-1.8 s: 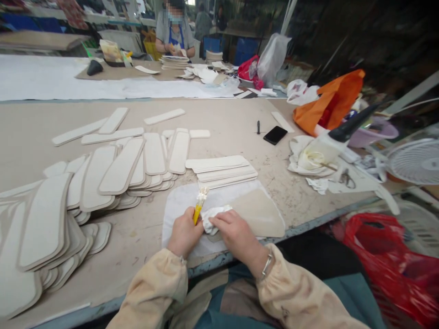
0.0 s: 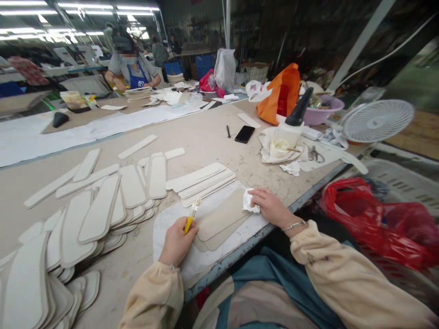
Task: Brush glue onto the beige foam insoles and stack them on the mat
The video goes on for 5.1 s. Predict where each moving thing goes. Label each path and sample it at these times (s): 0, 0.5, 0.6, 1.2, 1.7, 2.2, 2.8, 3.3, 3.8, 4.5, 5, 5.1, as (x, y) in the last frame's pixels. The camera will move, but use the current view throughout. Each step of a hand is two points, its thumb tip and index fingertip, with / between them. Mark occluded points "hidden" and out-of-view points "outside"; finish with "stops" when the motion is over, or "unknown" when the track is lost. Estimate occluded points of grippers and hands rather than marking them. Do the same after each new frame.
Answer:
yellow-handled glue brush: (191, 219) (196, 224) (195, 224) (198, 223) (194, 222) (195, 223) (192, 223) (194, 224) (194, 223) (171, 231) stops
crumpled white wiping cloth: (250, 200) (217, 219) (207, 229) (228, 202) (208, 218) (235, 203) (217, 222) (259, 184) (250, 183) (261, 177) stops
beige foam insole: (223, 216) (223, 216) (223, 216) (223, 216) (223, 216) (223, 216) (223, 216) (223, 216) (223, 216) (232, 215) stops
left hand: (195, 226)/(193, 227) (201, 231)/(195, 238) (199, 231)/(195, 238) (200, 231)/(196, 237) (199, 229)/(195, 236) (200, 229)/(195, 237) (201, 229)/(194, 236) (201, 229)/(194, 237) (202, 228)/(195, 236) (186, 227)/(180, 237) (185, 228)/(181, 235) (183, 229)/(181, 235)
right hand: (262, 203)/(252, 208) (220, 230)/(214, 227) (214, 238)/(209, 235) (229, 217)/(223, 212) (217, 227)/(211, 221) (239, 214)/(232, 206) (226, 227)/(217, 219) (261, 192)/(254, 189) (254, 188)/(248, 186) (234, 225)/(225, 202) (238, 229)/(233, 211) (238, 227)/(235, 214)

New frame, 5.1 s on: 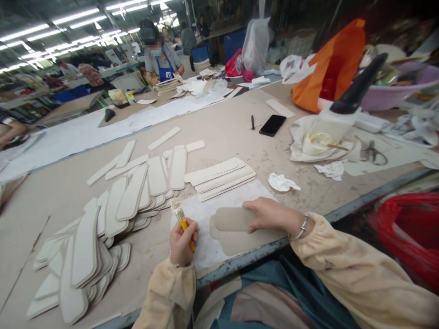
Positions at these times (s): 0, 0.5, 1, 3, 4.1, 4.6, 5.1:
yellow-handled glue brush: (183, 223) (176, 224) (191, 228) (348, 141) (229, 223) (277, 189) (232, 227)
beige foam insole: (244, 218) (229, 210) (233, 212) stops
left hand: (196, 223)/(193, 228) (182, 225)/(184, 223) (194, 222)/(197, 222) (208, 228)/(199, 219) (204, 222)/(204, 211) stops
right hand: (252, 231)/(250, 216) (249, 232)/(237, 217) (287, 184)/(280, 171) (351, 135)/(346, 153) (233, 223)/(229, 222) (279, 187)/(276, 191) (236, 223)/(233, 226)

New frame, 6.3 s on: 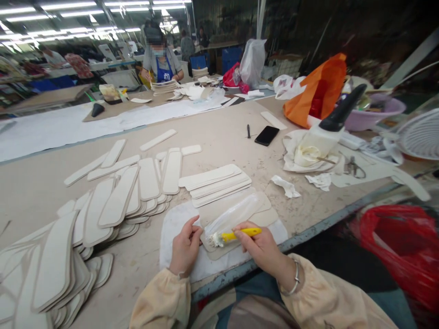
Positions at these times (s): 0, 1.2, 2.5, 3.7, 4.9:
yellow-handled glue brush: (236, 235) (235, 233) (285, 199) (281, 208) (320, 196)
left hand: (200, 229)/(199, 218) (200, 230)/(198, 218) (201, 231)/(197, 218) (203, 231)/(197, 219) (188, 187)/(188, 182)
right hand: (241, 230)/(237, 233) (239, 225)/(237, 235) (289, 198)/(282, 197) (280, 212)/(273, 208) (333, 193)/(321, 193)

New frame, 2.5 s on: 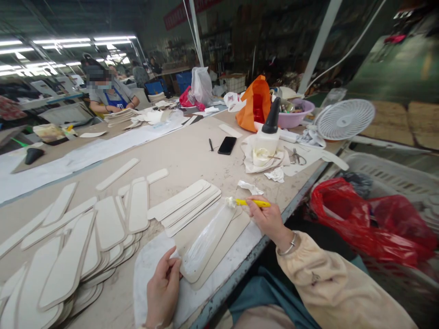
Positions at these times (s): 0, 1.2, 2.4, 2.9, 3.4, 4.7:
yellow-handled glue brush: (248, 203) (245, 213) (271, 193) (266, 193) (257, 203) (237, 200)
off-white foam insole insert: hidden (183, 201) (182, 199) (196, 214) (233, 249) (216, 236)
left hand: (179, 262)/(174, 249) (180, 262)/(174, 250) (159, 217)/(158, 212) (161, 246)/(165, 247) (198, 288)/(198, 293) (174, 287)/(178, 280)
right hand: (249, 201)/(246, 201) (244, 217)/(239, 215) (278, 188)/(271, 189) (263, 200)/(258, 195) (255, 211)/(255, 208) (225, 209)/(232, 204)

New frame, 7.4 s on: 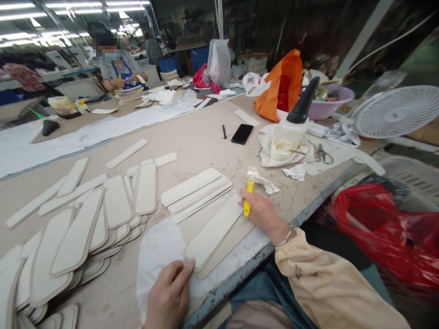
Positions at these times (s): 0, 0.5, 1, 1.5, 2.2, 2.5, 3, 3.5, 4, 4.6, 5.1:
yellow-handled glue brush: (248, 193) (249, 191) (248, 191) (266, 188) (296, 191) (305, 189) (302, 188) (297, 187) (302, 185) (304, 184) (295, 187)
beige foam insole: (219, 235) (219, 235) (219, 235) (238, 217) (315, 265) (343, 275) (338, 271) (334, 270) (346, 269) (314, 252) (304, 255)
off-white foam insole insert: (217, 230) (216, 230) (215, 227) (230, 213) (252, 240) (267, 244) (269, 244) (269, 245) (276, 243) (268, 235) (263, 239)
left hand: (183, 275)/(193, 261) (184, 275)/(194, 261) (197, 248)/(193, 233) (226, 222)/(218, 211) (249, 224)/(243, 219) (262, 226)/(257, 217) (263, 226)/(259, 216) (265, 226)/(260, 214) (271, 232)/(268, 231) (262, 272)/(259, 266) (258, 277)/(254, 272)
right hand: (244, 202)/(239, 198) (240, 201)/(242, 200) (240, 202)/(243, 201) (254, 198)/(254, 193) (275, 204)/(285, 197) (283, 203)/(293, 195) (281, 203)/(291, 194) (276, 201)/(286, 192) (281, 192)/(291, 190) (283, 188)/(294, 188) (275, 192)/(285, 190)

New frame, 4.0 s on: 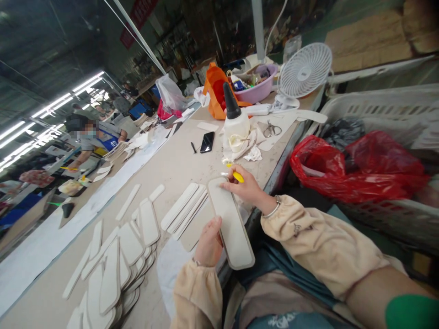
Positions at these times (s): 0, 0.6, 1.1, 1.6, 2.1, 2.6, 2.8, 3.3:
yellow-handled glue brush: (235, 173) (239, 170) (237, 175) (228, 188) (210, 234) (221, 199) (222, 199) (216, 217)
beige foam insole: (231, 223) (231, 219) (229, 224) (213, 239) (211, 244) (210, 243) (209, 245) (187, 256)
off-white foam insole insert: (231, 223) (231, 219) (230, 224) (214, 239) (212, 243) (211, 243) (211, 245) (189, 253)
left hand: (223, 217)/(231, 216) (237, 248)/(241, 245) (234, 253)/(237, 252) (208, 267)/(209, 266) (202, 270)/(204, 269) (202, 271)/(204, 271) (199, 273)/(200, 276) (160, 262)/(163, 257)
right hand: (221, 186)/(231, 179) (225, 180)/(235, 176) (224, 185)/(232, 180) (221, 200)/(223, 196) (215, 260)/(212, 248) (221, 217)/(218, 210) (221, 214)/(218, 208) (214, 235)/(217, 229)

